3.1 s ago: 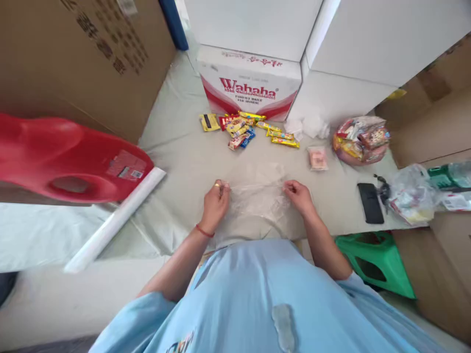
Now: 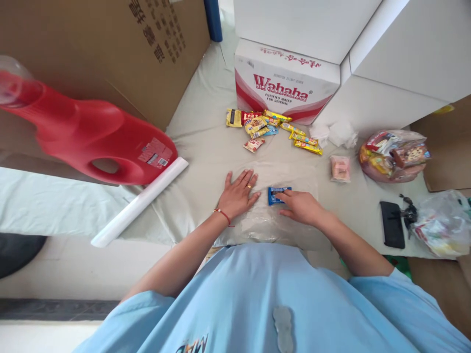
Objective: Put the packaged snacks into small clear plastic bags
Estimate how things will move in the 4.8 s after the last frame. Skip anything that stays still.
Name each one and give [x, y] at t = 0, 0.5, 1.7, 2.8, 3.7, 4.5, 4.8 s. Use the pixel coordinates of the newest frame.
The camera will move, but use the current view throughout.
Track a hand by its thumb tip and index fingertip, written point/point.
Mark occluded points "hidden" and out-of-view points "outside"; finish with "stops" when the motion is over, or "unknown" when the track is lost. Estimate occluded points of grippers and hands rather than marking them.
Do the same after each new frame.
clear plastic bag: [280, 206] [280, 206] [280, 206] [280, 206] [277, 188] [273, 183] [274, 182]
red snack packet: [254, 144] [254, 144] [277, 200] [285, 199] stops
right hand: [281, 207]/[276, 197] [275, 207]/[270, 196] [272, 201]/[270, 191] [299, 222]/[296, 210] [307, 185]/[301, 182] [287, 174]/[282, 167] [282, 173]/[280, 173]

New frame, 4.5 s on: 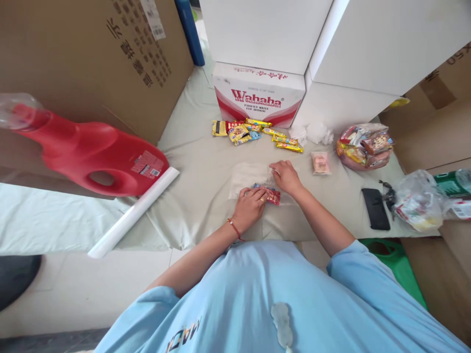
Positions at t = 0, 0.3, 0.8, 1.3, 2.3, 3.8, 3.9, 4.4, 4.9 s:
clear plastic bag: [259, 182] [260, 182] [262, 193] [261, 195] [269, 192] [259, 190] [257, 191] [258, 191] [316, 172]
blue snack packet: [257, 186] [257, 186] [258, 189] [257, 194] [259, 186] [256, 194] [255, 194] [254, 195] [316, 172]
red snack packet: [272, 196] [272, 196] [266, 193] [264, 196] [267, 189] [261, 186] [258, 189] [261, 188] hidden
left hand: [264, 201]/[271, 196] [264, 202]/[270, 195] [253, 209]/[264, 203] [246, 195]/[242, 191] [270, 207]/[276, 197] [250, 196]/[248, 191] [255, 194]/[250, 188] [256, 194]/[252, 198] [241, 196]/[237, 197]
right hand: [272, 174]/[267, 168] [267, 173]/[266, 174] [265, 204]/[258, 198] [263, 204]/[258, 203] [283, 196]/[283, 197] [263, 193]/[256, 192] [265, 192]/[257, 189] [259, 206]/[257, 193] [317, 179]/[318, 178]

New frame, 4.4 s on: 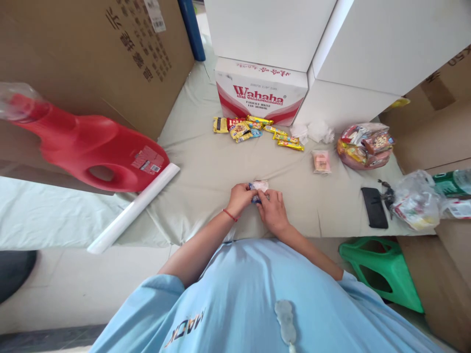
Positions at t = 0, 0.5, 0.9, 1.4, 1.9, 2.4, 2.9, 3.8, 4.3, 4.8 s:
clear plastic bag: [258, 188] [316, 170] [351, 174] [337, 164] stops
blue snack packet: [255, 192] [316, 170] [351, 174] [337, 164] stops
folded clear plastic bag: [300, 131] [300, 131] [300, 131] [300, 131] [300, 130] [312, 143] [284, 195] [263, 196] [259, 196] [256, 194]
left hand: [256, 191]/[252, 195] [241, 193]/[238, 194] [220, 216]/[218, 217] [206, 228]/[214, 212] [206, 228]/[214, 215] [206, 221]/[210, 217] [280, 197]/[276, 199] [256, 193]/[251, 191] [250, 194]/[249, 198] [241, 191]/[237, 194]
right hand: [260, 203]/[257, 191] [317, 177]/[318, 175] [348, 175]/[354, 179] [341, 168]/[350, 166] [296, 136]/[295, 134] [315, 148]/[320, 151] [288, 198]/[290, 201] [272, 193]/[271, 198] [269, 194]/[271, 200] [278, 192]/[275, 194]

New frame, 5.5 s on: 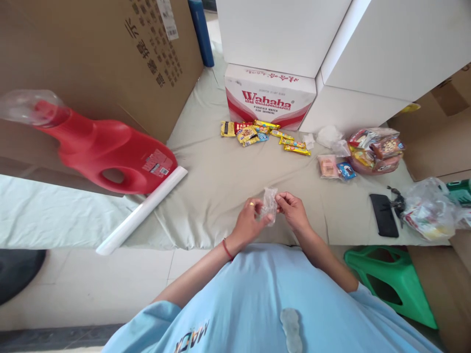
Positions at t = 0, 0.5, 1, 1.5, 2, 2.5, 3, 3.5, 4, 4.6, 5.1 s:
folded clear plastic bag: [269, 204] [269, 202] [262, 204] [264, 206] [252, 205] [250, 207] [259, 211] [251, 206] [257, 205] stops
left hand: [272, 213]/[263, 209] [250, 199]/[246, 205] [245, 197]/[248, 199] [245, 196]/[248, 203] [237, 193]/[243, 199] [231, 194]/[240, 200] [242, 195]/[248, 200] [232, 193]/[241, 197] [232, 194]/[239, 199] [235, 193]/[241, 199] [236, 195]/[244, 200]
right hand: [276, 195]/[275, 201] [285, 194]/[286, 200] [280, 197]/[281, 203] [281, 192]/[281, 200] [285, 194]/[285, 199] [266, 195]/[268, 199] [282, 202]/[286, 206] [281, 200]/[280, 198] [283, 204]/[285, 205] [277, 205]/[276, 201] [275, 201]/[277, 198]

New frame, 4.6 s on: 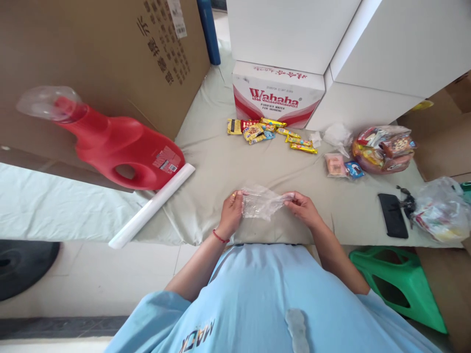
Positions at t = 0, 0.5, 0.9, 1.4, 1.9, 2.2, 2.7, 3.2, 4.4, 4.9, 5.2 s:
left hand: [242, 190]/[248, 196] [243, 192]/[250, 197] [238, 194]/[245, 198] [236, 194]/[243, 198] [234, 193]/[242, 196] [235, 195]/[243, 198] [231, 193]/[239, 198] [231, 195]/[239, 199] [232, 190]/[240, 195] [223, 196]/[233, 199] [238, 211]/[237, 208]
right hand: [284, 202]/[282, 199] [281, 199]/[283, 196] [277, 198]/[279, 208] [273, 205]/[278, 210] [285, 209]/[288, 213] [280, 198]/[280, 201] [281, 204]/[284, 202] [279, 211]/[278, 194] [319, 197]/[321, 196] [248, 211]/[246, 214] [254, 210]/[251, 214]

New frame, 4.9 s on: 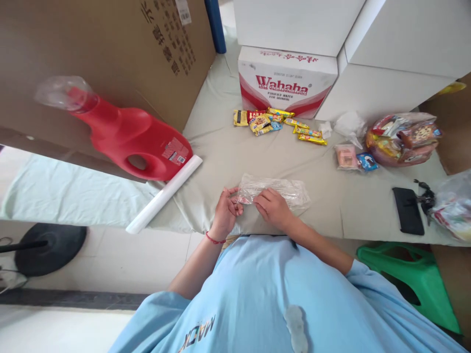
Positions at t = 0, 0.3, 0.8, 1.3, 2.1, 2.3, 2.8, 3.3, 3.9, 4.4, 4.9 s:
folded clear plastic bag: [272, 191] [274, 192] [277, 188] [280, 188] [287, 189] [289, 190] [289, 194] [298, 207] [295, 208] [288, 208] [292, 204]
left hand: [229, 187]/[239, 190] [244, 202]/[243, 200] [241, 192]/[244, 198] [247, 194]/[247, 199] [254, 194]/[252, 200] [256, 195]/[255, 202] [257, 193]/[253, 201] [261, 200]/[260, 203] [263, 203]/[259, 208] [264, 202]/[261, 209] [257, 198]/[256, 208]
right hand: [254, 202]/[252, 205] [260, 202]/[257, 205] [263, 201]/[259, 205] [267, 202]/[262, 204] [260, 208]/[258, 201] [260, 203]/[257, 203] [267, 193]/[269, 198] [260, 200]/[264, 203] [265, 200]/[268, 207] [275, 192]/[278, 201] [267, 206]/[265, 207]

